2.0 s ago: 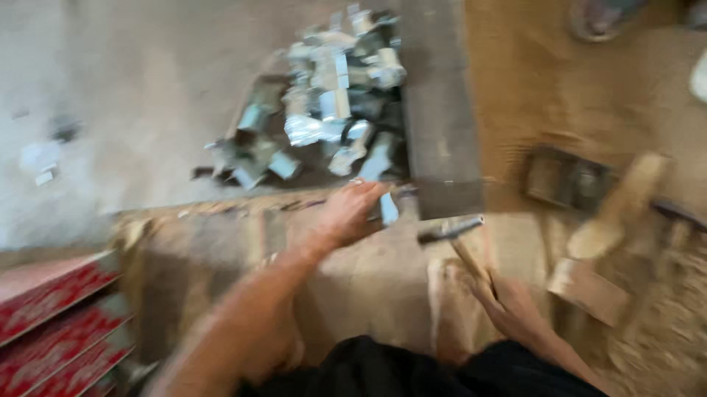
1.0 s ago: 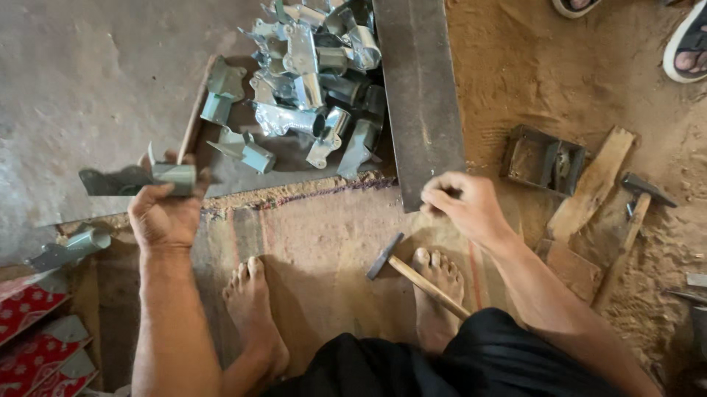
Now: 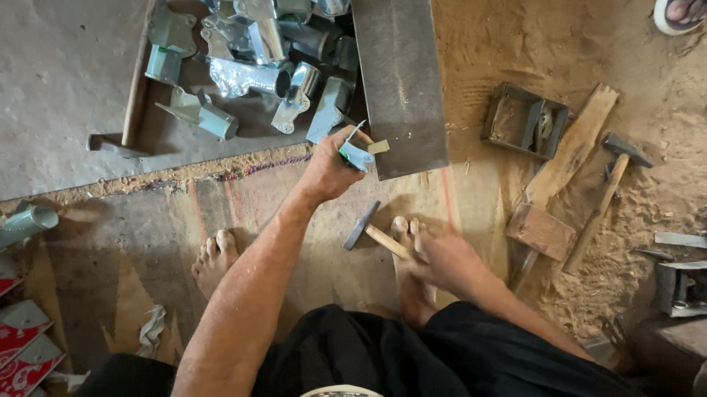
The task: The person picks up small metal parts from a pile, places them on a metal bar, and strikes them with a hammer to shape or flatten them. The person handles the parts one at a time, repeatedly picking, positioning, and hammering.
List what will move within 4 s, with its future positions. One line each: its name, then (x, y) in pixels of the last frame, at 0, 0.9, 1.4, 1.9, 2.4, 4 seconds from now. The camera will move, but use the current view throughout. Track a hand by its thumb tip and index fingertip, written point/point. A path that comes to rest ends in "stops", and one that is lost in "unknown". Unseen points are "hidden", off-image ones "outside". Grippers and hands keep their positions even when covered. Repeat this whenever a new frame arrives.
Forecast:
wooden-handled hammer: (387, 241) (426, 167) (447, 180) (463, 152) (467, 164) hidden
metal corner bracket with tube socket: (356, 151) (361, 152) (361, 152) (359, 153) (362, 128) (39, 269)
metal corner bracket with tube socket: (202, 114) (202, 114) (202, 114) (202, 114) (202, 114) (185, 89)
left hand: (365, 167)/(369, 147) (370, 167)/(366, 148) (369, 165)/(366, 147) (370, 166)/(365, 148) (368, 150)/(353, 113) (229, 88)/(196, 91)
right hand: (411, 259)/(421, 247) (453, 207)/(469, 212) (451, 204)/(469, 204) (484, 192)/(476, 198) (474, 198)/(484, 207) (394, 170)/(396, 171)

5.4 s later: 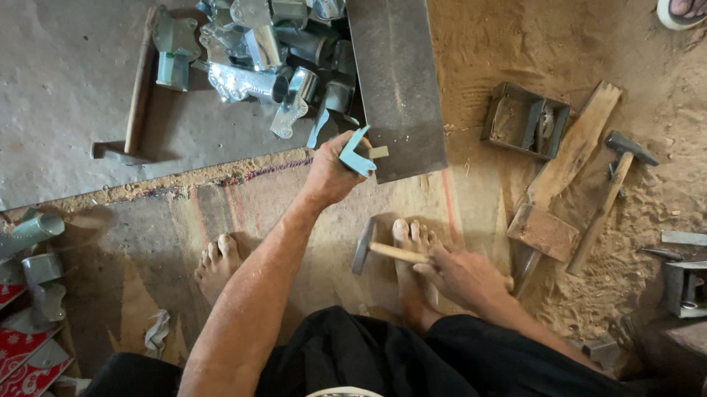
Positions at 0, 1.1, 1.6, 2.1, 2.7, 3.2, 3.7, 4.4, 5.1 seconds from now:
wooden-handled hammer: (393, 253) (425, 178) (452, 183) (456, 156) (469, 168) (437, 214) (394, 240) stops
metal corner bracket with tube socket: (356, 153) (358, 157) (358, 157) (357, 156) (343, 124) (348, 139) (217, 164) (43, 198) (43, 198)
metal corner bracket with tube socket: (331, 110) (331, 110) (331, 110) (331, 110) (331, 110) (331, 110) (331, 110) (331, 110) (307, 166)
left hand: (372, 170)/(368, 153) (373, 169)/(365, 152) (371, 164)/(364, 149) (370, 167)/(364, 150) (372, 148)/(352, 107) (366, 155)/(363, 123) (132, 173)/(102, 165) (339, 136)/(320, 106) (335, 185)/(305, 141)
right hand: (419, 271)/(439, 266) (448, 216)/(468, 217) (454, 208)/(471, 211) (466, 202)/(478, 212) (471, 211)/(479, 214) (435, 251)/(449, 259) (515, 130)/(525, 131) (504, 119)/(502, 116) (448, 150)/(440, 147)

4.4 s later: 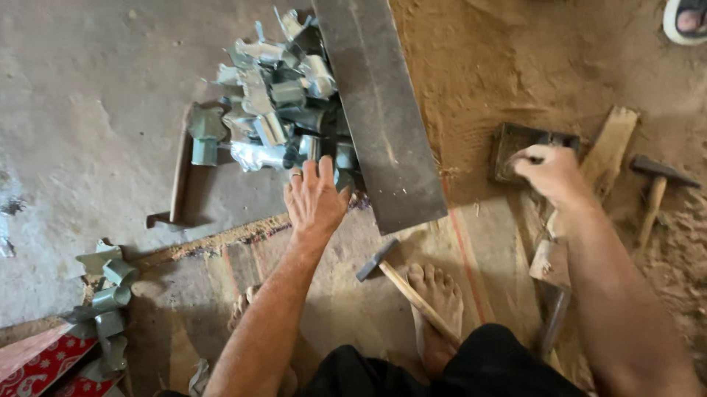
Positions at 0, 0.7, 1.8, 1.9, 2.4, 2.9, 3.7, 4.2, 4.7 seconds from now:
wooden-handled hammer: (404, 288) (404, 288) (404, 288) (403, 281) (425, 278) (447, 242) (437, 234) (422, 228) (516, 299)
metal corner bracket with tube socket: (345, 168) (321, 222) (349, 200) (355, 206) (360, 210) (365, 213) stops
left hand: (347, 193)/(327, 169) (345, 239)/(316, 200) (371, 224)/(361, 189) (380, 226)/(365, 196) (380, 221)/(375, 207) (379, 219)/(373, 207) (379, 215)/(370, 203) (380, 213)/(364, 207) (379, 216)/(370, 204)
right hand: (506, 160)/(506, 156) (446, 200)/(439, 197) (420, 255)/(420, 253) (421, 304)/(430, 284) (451, 300)/(470, 294) (465, 277)/(485, 275) (455, 263)/(475, 259) (454, 261)/(477, 258) (459, 263)/(469, 243)

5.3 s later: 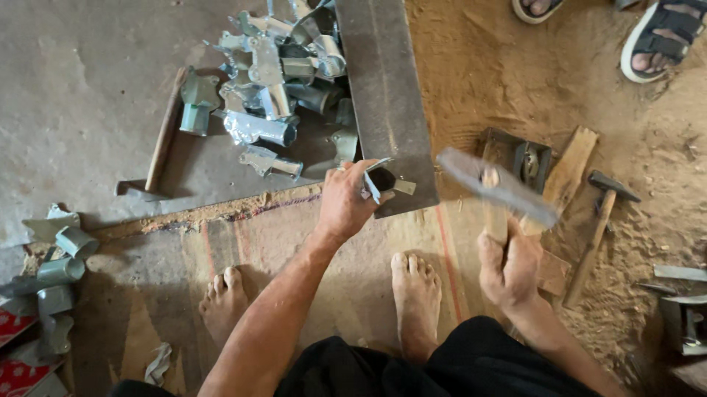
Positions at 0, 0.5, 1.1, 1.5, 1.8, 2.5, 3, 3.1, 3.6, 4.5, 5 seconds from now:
wooden-handled hammer: (495, 210) (435, 219) (391, 279) (391, 279) (391, 279) (390, 277) (402, 270) (419, 261) (426, 221) (414, 220) (418, 215)
metal corner bracket with tube socket: (378, 180) (356, 191) (167, 231) stops
shiny metal corner bracket with tube socket: (272, 163) (272, 163) (271, 161) (269, 137) (257, 152) (345, 199) (354, 204) stops
left hand: (392, 195)/(381, 165) (361, 204)/(357, 173) (267, 179)/(274, 169) (271, 146)/(256, 123) (293, 178)/(289, 145) (362, 217)/(363, 194) (364, 215)/(367, 197) (365, 215)/(368, 196) (365, 213)/(366, 198) (362, 210)/(364, 195) (362, 206)/(358, 196)
right hand: (485, 236)/(488, 235) (443, 247)/(451, 232) (435, 264)/(433, 276) (431, 236)/(430, 236) (379, 197)/(382, 193) (407, 310)/(422, 292) (427, 291)/(439, 285) (440, 286)/(447, 282) (443, 252)/(459, 253) (436, 254)/(459, 255) (437, 248)/(456, 252)

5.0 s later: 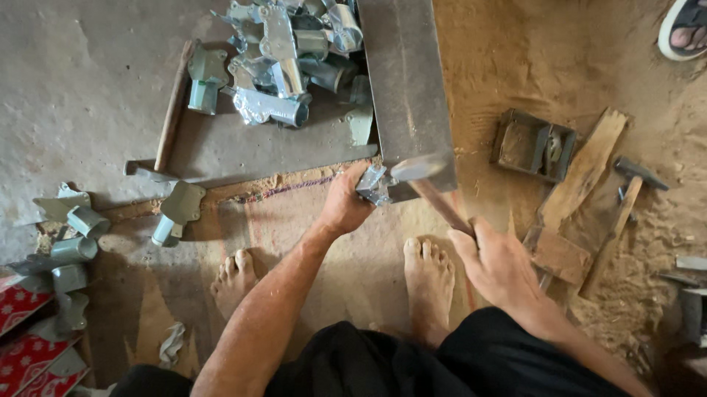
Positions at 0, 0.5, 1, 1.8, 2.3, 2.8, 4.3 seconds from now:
wooden-handled hammer: (436, 198) (451, 232) (523, 209) (403, 272) (406, 275) (406, 275) (440, 254)
shiny metal corner bracket with tube socket: (373, 185) (374, 185) (395, 166) (175, 200) (166, 230) stops
metal corner bracket with tube socket: (207, 81) (207, 81) (207, 81) (207, 81) (207, 81) (162, 93) (371, 186)
left hand: (376, 189)/(373, 177) (377, 191)/(374, 174) (406, 186)/(399, 149) (177, 231)/(170, 210) (171, 73)/(163, 66) (210, 119)/(193, 116) (382, 201)/(383, 183)
right hand: (456, 233)/(474, 237) (456, 248)/(460, 230) (502, 228)/(500, 222) (430, 285)/(426, 280) (436, 249)/(427, 252) (410, 205)/(413, 201) (456, 277)/(463, 287)

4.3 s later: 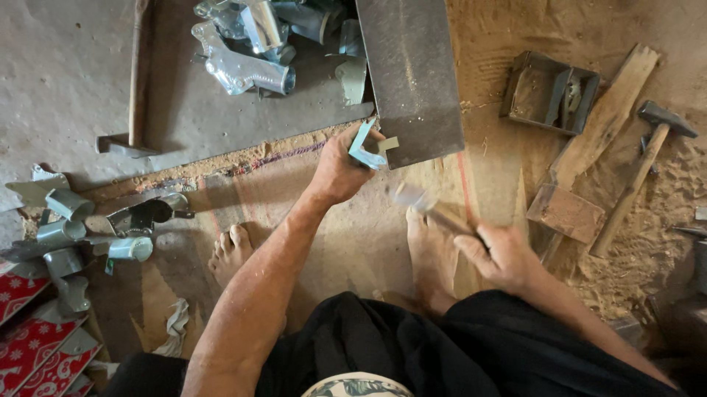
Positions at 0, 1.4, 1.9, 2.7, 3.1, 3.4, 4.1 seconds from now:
wooden-handled hammer: (442, 216) (444, 166) (433, 155) (509, 146) (474, 151) (532, 166) (399, 240)
metal corner bracket with tube socket: (367, 147) (368, 144) (367, 143) (368, 143) (353, 127) (390, 121) (237, 190)
left hand: (379, 162)/(380, 142) (379, 155)/(377, 138) (380, 157)/(375, 140) (375, 157)/(374, 138) (362, 142)/(343, 112) (406, 143)/(400, 104) (252, 201)/(249, 178)
right hand: (459, 238)/(466, 248) (459, 200)/(473, 200) (461, 197)/(481, 198) (492, 183)/(499, 187) (479, 177)/(489, 176) (523, 189)/(511, 197) (415, 262)/(416, 254)

